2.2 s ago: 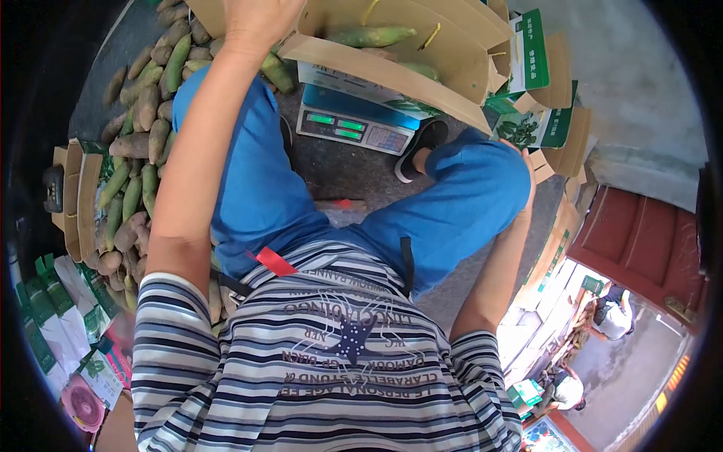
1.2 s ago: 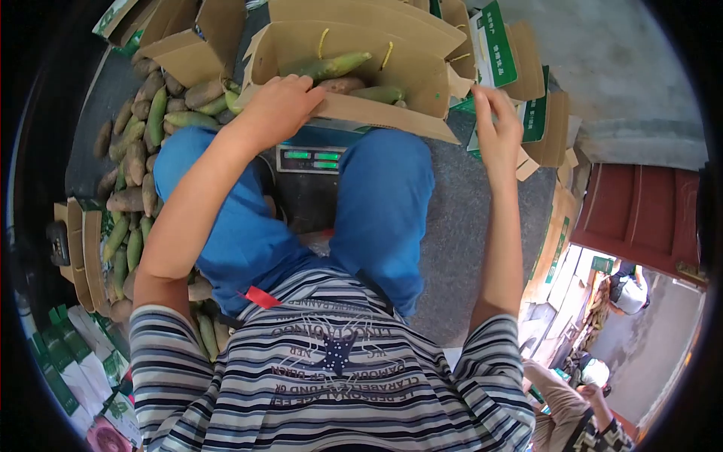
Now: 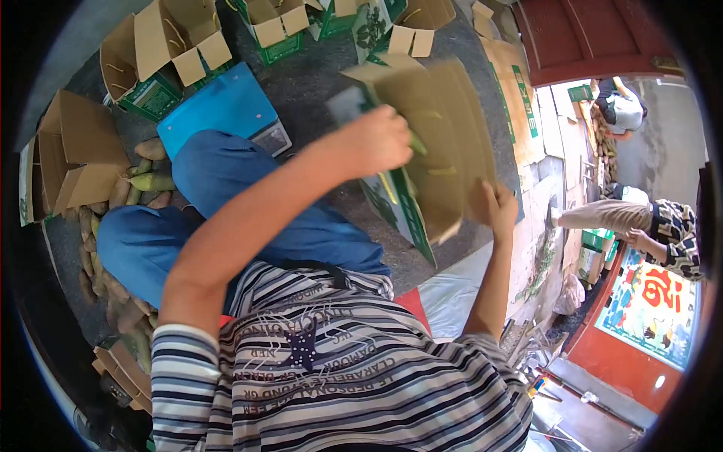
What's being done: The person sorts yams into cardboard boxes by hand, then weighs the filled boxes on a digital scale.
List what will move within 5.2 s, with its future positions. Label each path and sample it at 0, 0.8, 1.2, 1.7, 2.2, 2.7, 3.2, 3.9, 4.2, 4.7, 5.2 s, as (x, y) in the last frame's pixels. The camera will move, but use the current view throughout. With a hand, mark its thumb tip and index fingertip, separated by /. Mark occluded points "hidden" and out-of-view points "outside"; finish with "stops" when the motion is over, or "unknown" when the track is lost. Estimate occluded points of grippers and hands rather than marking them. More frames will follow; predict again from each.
green and white cardboard box: (420, 153) (447, 201) stops
green and white cardboard box: (401, 25) (401, 25) (401, 25) (385, 37) (408, 100) (423, 97) outside (124, 145) (131, 156) (133, 165) (128, 165)
brown yam: hidden hidden hidden hidden (190, 370) (190, 370) (190, 370) (190, 370) (190, 370) (215, 348) (215, 348)
left hand: (392, 156)/(390, 155) (135, 174)/(126, 159) (141, 193)/(128, 190) (142, 194)/(130, 190) (154, 188)/(140, 184) (149, 195)/(136, 190) (143, 204)/(133, 198) (162, 204)/(146, 191) (110, 258)/(98, 254) (235, 341)/(222, 334) (227, 333)/(215, 336)
right hand: (485, 183)/(487, 187) (455, 55)/(453, 61) (410, 7)/(420, 8) (431, 51)/(442, 62) (421, 93)/(425, 93) (485, 91)/(494, 90) (423, 34)/(426, 12) (198, 121)/(185, 118) (194, 115)/(184, 111) (189, 118)/(182, 115) (184, 121)/(181, 114)

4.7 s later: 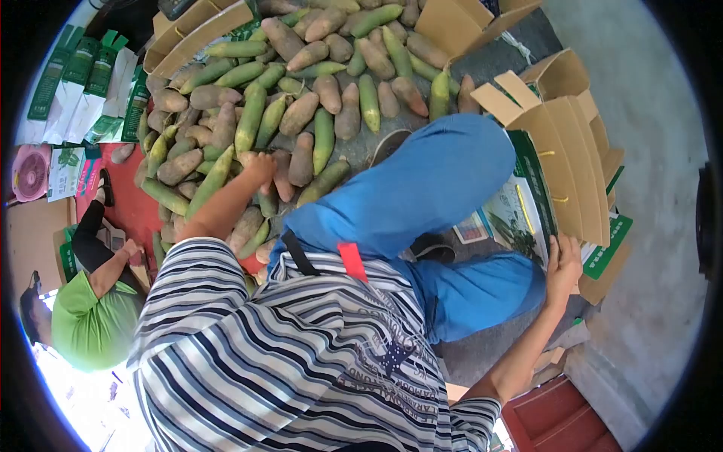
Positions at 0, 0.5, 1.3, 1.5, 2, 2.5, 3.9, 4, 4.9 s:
long green yam: (210, 183) (210, 183) (210, 183) (210, 183) (211, 180) (260, 138) hidden hidden hidden
green yam: hidden hidden (215, 213) hidden hidden hidden (223, 188) (224, 185) (617, 219)
left hand: (265, 188)/(269, 169) (274, 179)/(265, 158) (572, 175)/(585, 144) (447, 116)/(452, 89) (223, 188)/(208, 177) (262, 159)/(247, 145) (235, 202)/(222, 181) (234, 204)/(224, 184) (555, 104)/(542, 80)

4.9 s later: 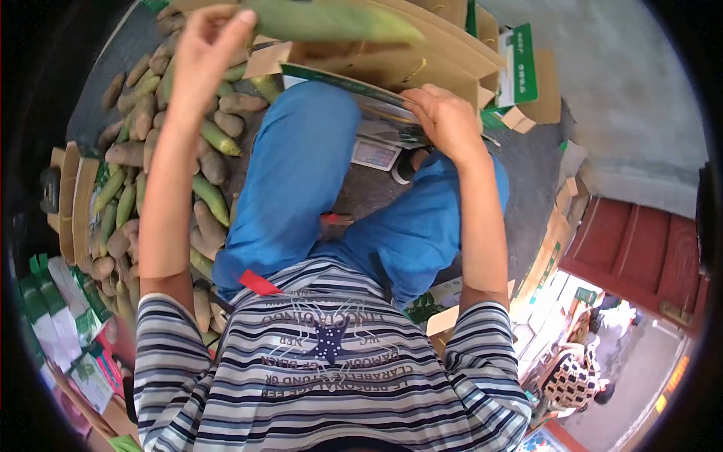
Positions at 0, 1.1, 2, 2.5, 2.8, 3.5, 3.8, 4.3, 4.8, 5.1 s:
green and white cardboard box: (384, 68) (354, 66) (374, 74) (353, 68) (349, 66) (367, 66) (377, 60) (353, 60) (347, 64) (362, 61)
thick green yam: hidden (155, 228) (317, 21) hidden hidden hidden hidden hidden hidden hidden
brown yam: (209, 224) (209, 224) (209, 224) (209, 224) (208, 221) (205, 72) (326, 49) hidden hidden hidden
pinkish brown yam: (203, 244) (203, 244) (203, 244) (203, 244) (203, 244) (203, 244) (203, 244) (203, 243) (214, 247) (221, 249)
left hand: (248, 16)/(236, 11) (172, 241)/(167, 256) (273, 44)/(273, 36) (193, 165)/(185, 165) (223, 231)/(202, 238) (220, 92)/(196, 75) (287, 47)/(263, 17) (223, 253)/(211, 247) (207, 234)/(188, 232) (214, 231)/(194, 233)
right hand: (413, 104)/(410, 95) (406, 98)/(405, 87) (400, 102)/(401, 93) stops

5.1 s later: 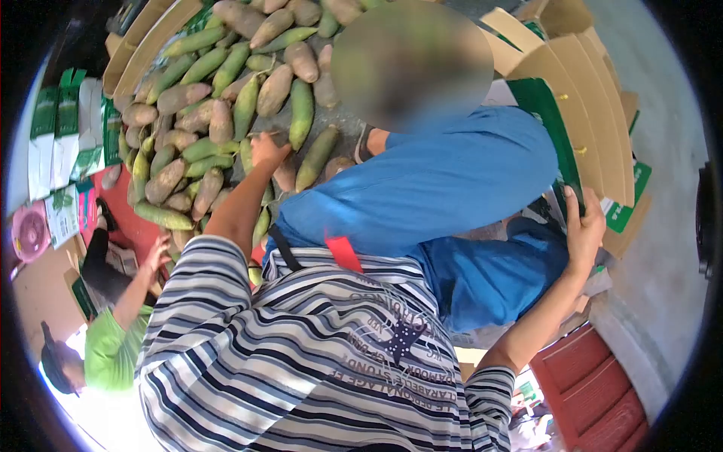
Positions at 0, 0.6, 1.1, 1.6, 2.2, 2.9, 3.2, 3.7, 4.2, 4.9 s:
green and white cardboard box: (565, 130) (579, 150) (576, 152) (566, 124) (575, 150) (569, 126) (560, 122) (571, 131) (584, 152) (584, 184)
pinkish brown yam: (282, 167) (369, 16) hidden hidden hidden hidden hidden hidden hidden hidden
dark green yam: (317, 158) (317, 158) (317, 158) (317, 152) (392, 29) hidden hidden hidden (562, 163) (562, 163)
green yam: (300, 113) (300, 113) (300, 113) (300, 113) (300, 113) (300, 113) (301, 106) (317, 117) (541, 43) (553, 108)
left hand: (289, 148)/(265, 136) (387, 18)/outside (425, 70)/(406, 58) (319, 170)/(303, 155) (393, 62)/(385, 43) (352, 78)/(338, 75) (304, 134)/(286, 127) (324, 113)/(329, 122) (527, 72)/(518, 33) (557, 171)/(563, 144)
right hand: (569, 190)/(576, 188) (570, 197)/(574, 193) (566, 196)/(572, 190) (566, 190)/(574, 189) (568, 194)/(572, 191) (570, 193)/(575, 190) (567, 190)/(574, 188) (569, 190)/(572, 189) (567, 199)/(574, 199) (582, 205)/(581, 200)

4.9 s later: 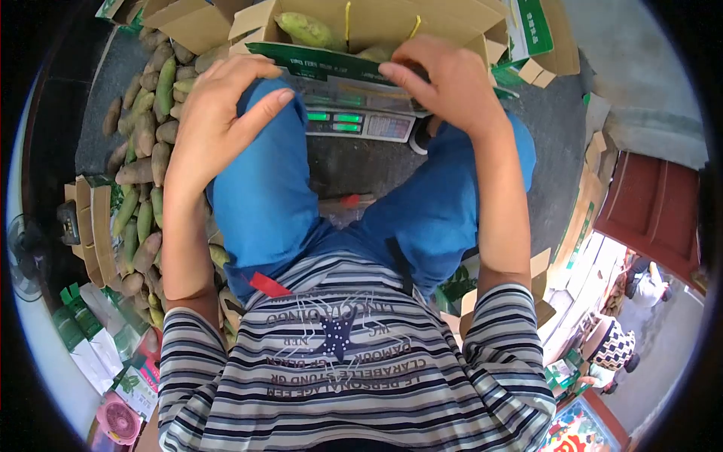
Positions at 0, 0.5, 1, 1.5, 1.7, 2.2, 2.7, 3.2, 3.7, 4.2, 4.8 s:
green and white cardboard box: (465, 296) (465, 296) (465, 296) (465, 296) (465, 296) (465, 296) (465, 296) (465, 296) (465, 296) (465, 296) (526, 318)
green and white cardboard box: (373, 51) (371, 64) (376, 65) (380, 66) (382, 66) (377, 37) (359, 26) (356, 37) (372, 56) (372, 76) (386, 63)
green yam: (307, 31) (307, 31) (307, 31) (307, 31) (307, 31) (307, 31) (295, 29) (343, 30) (386, 38) stops
left hand: (283, 93)/(271, 68) (274, 92)/(255, 72) (282, 91)/(264, 70) (277, 88)/(265, 59) (273, 91)/(261, 60) (300, 71)/(297, 59) (292, 74)/(294, 72) (301, 74)/(299, 65) (315, 63)/(317, 19) (313, 56)/(314, 37) (331, 55)/(329, 34)
right hand: (387, 69)/(401, 63) (410, 56)/(417, 48) (409, 66)/(426, 68) (418, 66)/(432, 69) (415, 67)/(428, 68) (416, 49)/(418, 48) (291, 43)/(290, 20) (344, 9)/(370, 10) (531, 67)/(522, 68) (572, 304)/(578, 306) (513, 253)/(521, 253)

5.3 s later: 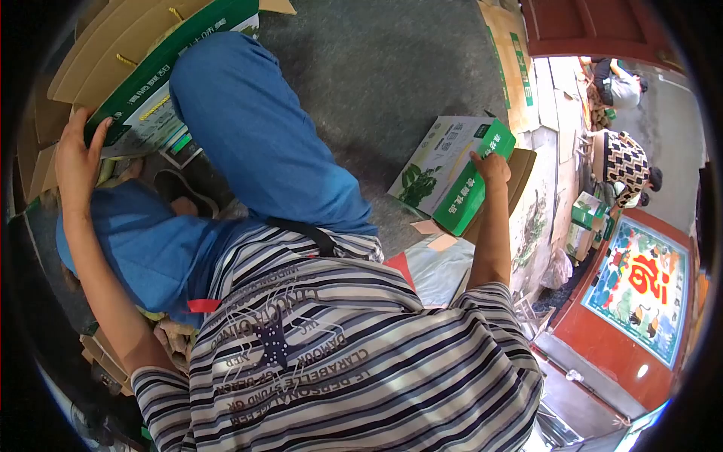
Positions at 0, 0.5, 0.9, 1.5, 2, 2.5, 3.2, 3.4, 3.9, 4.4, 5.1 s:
green and white cardboard box: (458, 179) (460, 180) (466, 188) (532, 188) (532, 188) (532, 188) (532, 188) (532, 188) hidden hidden hidden
green and white cardboard box: (152, 73) (151, 74) (161, 65) (172, 45) (166, 59) (313, 28) (435, 152) stops
green and white cardboard box: hidden hidden hidden outside outside outside outside outside outside outside (129, 60)
left hand: (101, 118)/(92, 110) (103, 116)/(93, 107) (104, 119)/(92, 108) (98, 117)/(89, 121) (102, 115)/(93, 118) (326, 79)/(332, 73) (235, 66)/(236, 54) (118, 72)/(117, 60) (108, 124)/(102, 119) (112, 122)/(106, 117) (104, 129)/(97, 127)
right hand: (468, 155)/(488, 160) (504, 151)/(503, 153) (520, 171)/(512, 178) outside outside outside (473, 51)/(472, 49) outside outside outside outside

